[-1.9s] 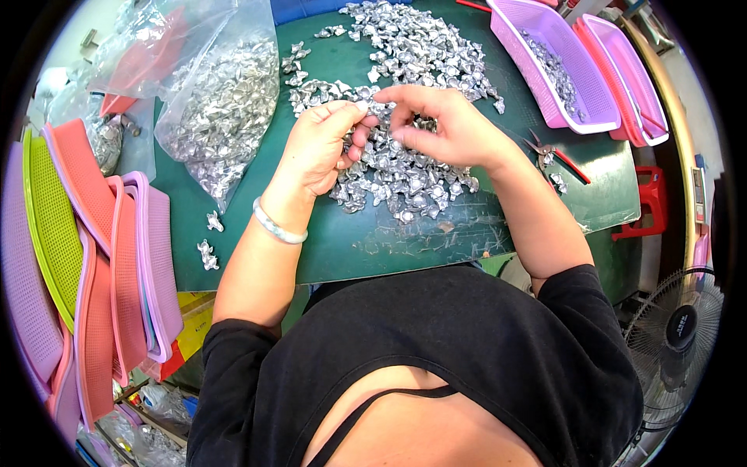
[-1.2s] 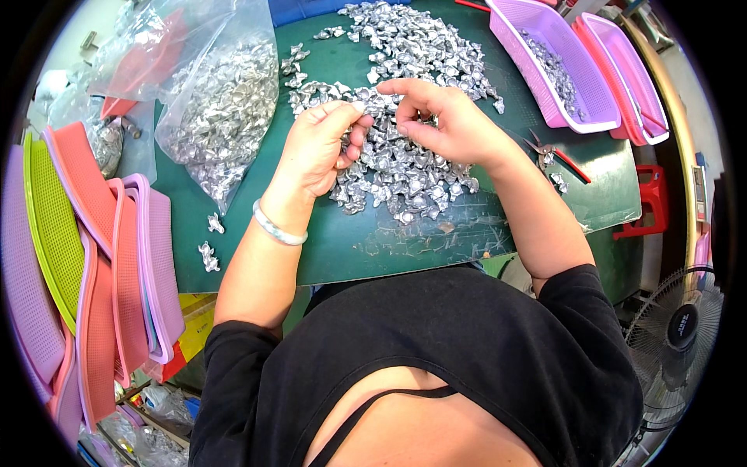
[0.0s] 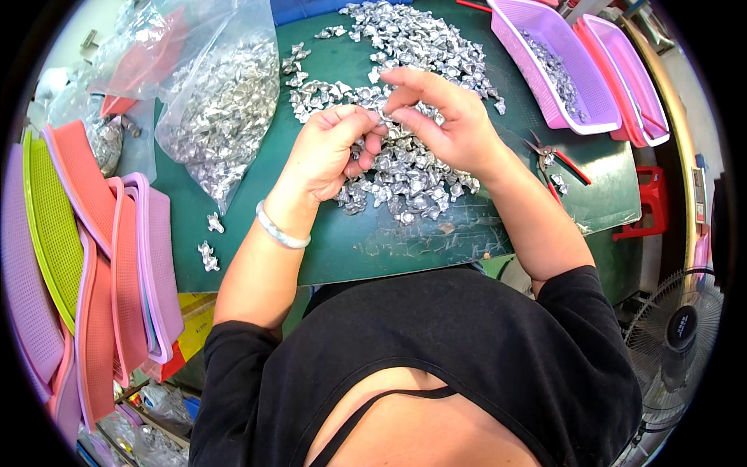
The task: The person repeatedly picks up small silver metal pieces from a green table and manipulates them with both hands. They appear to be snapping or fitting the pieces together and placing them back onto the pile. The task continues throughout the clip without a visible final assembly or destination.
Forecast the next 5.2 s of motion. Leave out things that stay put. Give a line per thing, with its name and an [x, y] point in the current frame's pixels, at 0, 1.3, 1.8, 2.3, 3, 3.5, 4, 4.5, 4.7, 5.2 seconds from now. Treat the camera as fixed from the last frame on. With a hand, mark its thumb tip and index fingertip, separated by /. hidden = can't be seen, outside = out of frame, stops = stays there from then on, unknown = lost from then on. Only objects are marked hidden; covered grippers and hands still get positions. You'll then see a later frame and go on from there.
handful of silver metal pieces: [356, 148] [342, 133] [351, 135] [353, 137] [344, 130] [339, 130] [348, 139] [346, 134] [341, 128] [357, 145]
left hand: [373, 113]/[380, 128] [348, 103]/[357, 104] [360, 107]/[368, 111] [361, 105]/[368, 115] [348, 104]/[358, 102] [343, 97]/[354, 98] [361, 107]/[366, 117] [355, 105]/[363, 117] [341, 99]/[356, 103] [371, 114]/[376, 121]
right hand: [405, 111]/[388, 75] [396, 93]/[377, 69] [396, 89]/[381, 57] [380, 108]/[366, 68] [404, 116]/[380, 94] [393, 111]/[374, 87] [400, 116]/[380, 86] [401, 132]/[375, 111] [397, 120]/[376, 92] [394, 109]/[381, 73]

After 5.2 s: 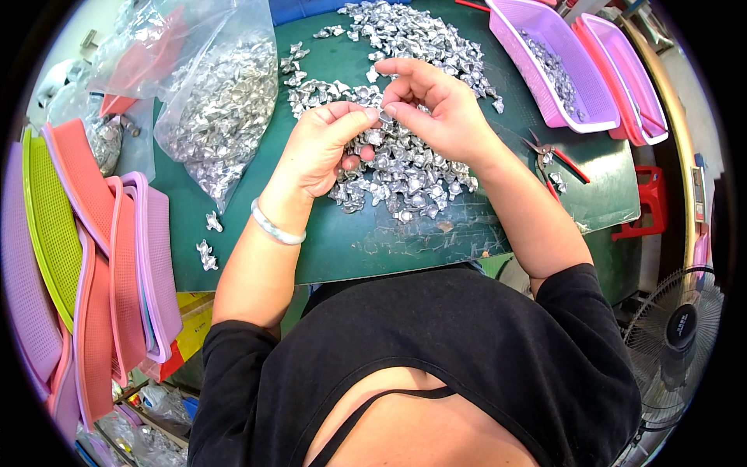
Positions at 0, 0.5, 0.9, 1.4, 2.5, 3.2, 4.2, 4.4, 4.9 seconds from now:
handful of silver metal pieces: [355, 144] [349, 138] [350, 138] [352, 138] [339, 123] [357, 147] [354, 141] [355, 140] [337, 120]
left hand: [370, 112]/[374, 119] [360, 108]/[365, 114] [361, 107]/[367, 113] [364, 107]/[369, 113] [336, 93]/[352, 96] [370, 111]/[378, 128] [365, 107]/[372, 126] [365, 107]/[372, 121] [319, 88]/[347, 88]
right hand: [392, 107]/[379, 72] [395, 113]/[376, 75] [389, 114]/[376, 75] [390, 113]/[378, 76] [422, 103]/[413, 75] [401, 126]/[375, 76] [399, 117]/[397, 60] [400, 116]/[396, 61] [395, 137]/[374, 94]

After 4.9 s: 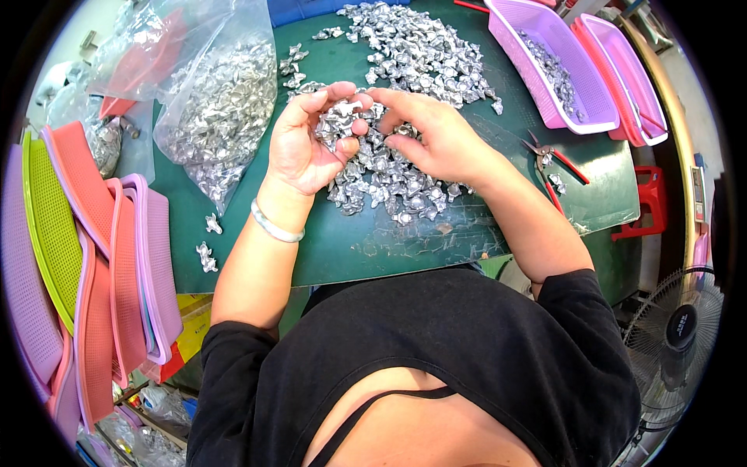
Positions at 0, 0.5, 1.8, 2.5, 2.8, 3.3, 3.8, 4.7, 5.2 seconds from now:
handful of silver metal pieces: [336, 123] [323, 115] [353, 145] [343, 141] [189, 97] hidden hidden hidden hidden
left hand: [318, 90]/[346, 90] [307, 92]/[336, 80] [369, 113]/[372, 125] [355, 108]/[359, 122] [181, 51]/[196, 53] unknown
right hand: [394, 140]/[373, 96] [394, 131]/[379, 90] [394, 114]/[388, 73] [393, 111]/[386, 80] [394, 156]/[374, 116] [399, 134]/[379, 107] [402, 117]/[388, 78] [395, 162]/[379, 117] [397, 163]/[361, 126]

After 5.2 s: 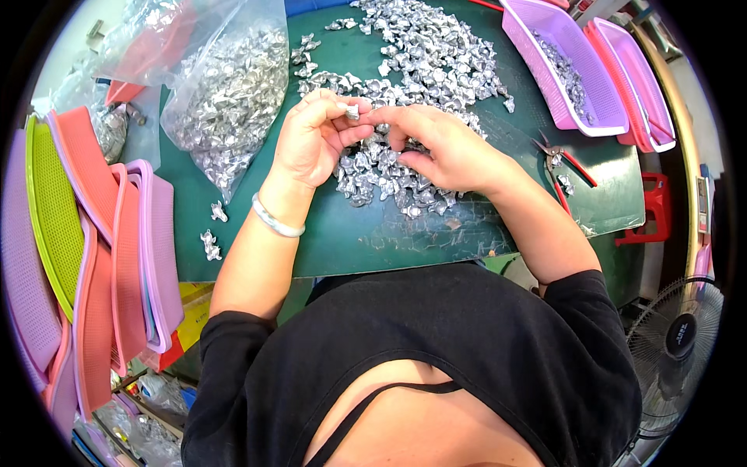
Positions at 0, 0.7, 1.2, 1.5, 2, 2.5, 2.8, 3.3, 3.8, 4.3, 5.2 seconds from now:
handful of silver metal pieces: hidden hidden [346, 144] [343, 135] [358, 148] [346, 142] [343, 135] [340, 137] [353, 150] [354, 150] [336, 131]
small silver metal piece: hidden hidden hidden [395, 121] [387, 123] [367, 109] [362, 108] hidden hidden hidden hidden
left hand: [340, 103]/[342, 103] [380, 124]/[384, 135] [362, 110]/[367, 128] [355, 109]/[355, 120] [374, 116]/[379, 126] [358, 107]/[363, 123] [346, 101]/[354, 113] [344, 100]/[357, 107] [368, 116]/[376, 128] [363, 113]/[371, 128] [341, 99]/[350, 100]
right hand: [408, 156]/[374, 117] [405, 133]/[393, 81] [405, 140]/[381, 105] [408, 124]/[399, 80] [406, 122]/[399, 73] [405, 140]/[382, 101] [401, 139]/[378, 102] [397, 121]/[388, 80] [401, 119]/[393, 72] [400, 120]/[392, 75] [384, 138]/[369, 102]

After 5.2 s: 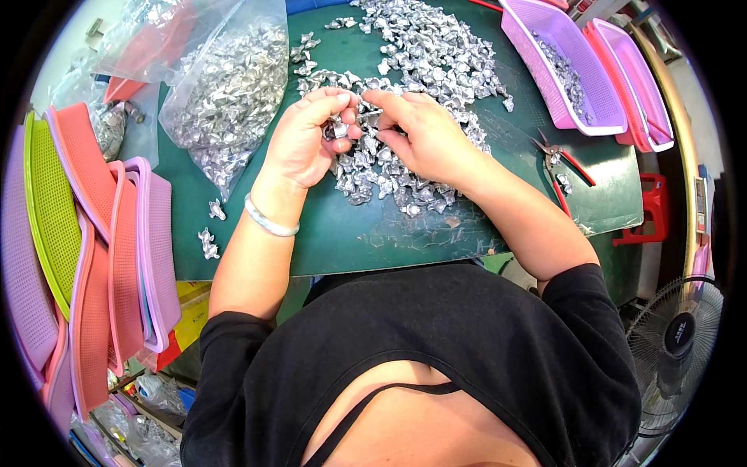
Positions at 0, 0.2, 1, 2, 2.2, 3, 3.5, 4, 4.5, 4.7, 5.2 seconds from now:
handful of silver metal pieces: [335, 128] [338, 132] hidden [338, 125] [336, 121] [345, 133] [352, 137] [345, 121] [340, 119] [343, 120] [350, 140]
left hand: [340, 97]/[350, 98] [348, 102]/[355, 104] [371, 115]/[375, 111] [335, 93]/[348, 99] [332, 91]/[350, 94] [354, 101]/[359, 109] [361, 105]/[367, 110] [345, 101]/[363, 95] [329, 92]/[359, 91] [332, 92]/[361, 93] [364, 110]/[375, 116]
right hand: [383, 136]/[368, 100] [383, 133]/[366, 96] [390, 115]/[384, 75] [382, 119]/[370, 81] [386, 111]/[380, 72] [391, 124]/[369, 100] [390, 114]/[380, 77] [575, 56]/[586, 39] [387, 127]/[371, 107] [390, 122]/[375, 97] [399, 104]/[393, 78]

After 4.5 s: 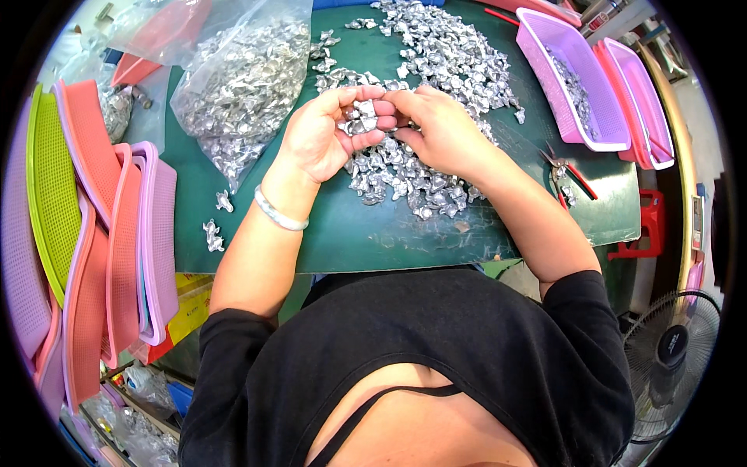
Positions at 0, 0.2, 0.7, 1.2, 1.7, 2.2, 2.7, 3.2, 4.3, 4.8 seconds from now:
handful of silver metal pieces: [358, 118] [361, 119] [368, 139] [372, 142] [366, 137] [362, 131] [357, 130] [366, 140] [359, 136] [351, 122]
left hand: [350, 90]/[379, 92] [354, 90]/[381, 94] [385, 111]/[394, 117] [389, 114]/[397, 122] [380, 107]/[385, 118] [368, 99]/[371, 106] [362, 96]/[367, 105] [381, 105]/[393, 116] [376, 103]/[386, 115] [350, 94]/[369, 95]
right hand: [404, 129]/[390, 108] [407, 125]/[395, 99] [419, 108]/[414, 82] [417, 110]/[410, 85] [420, 105]/[414, 86] [416, 114]/[401, 88] [421, 105]/[408, 75] [413, 109]/[411, 61] [419, 103]/[410, 77] [405, 116]/[392, 87]

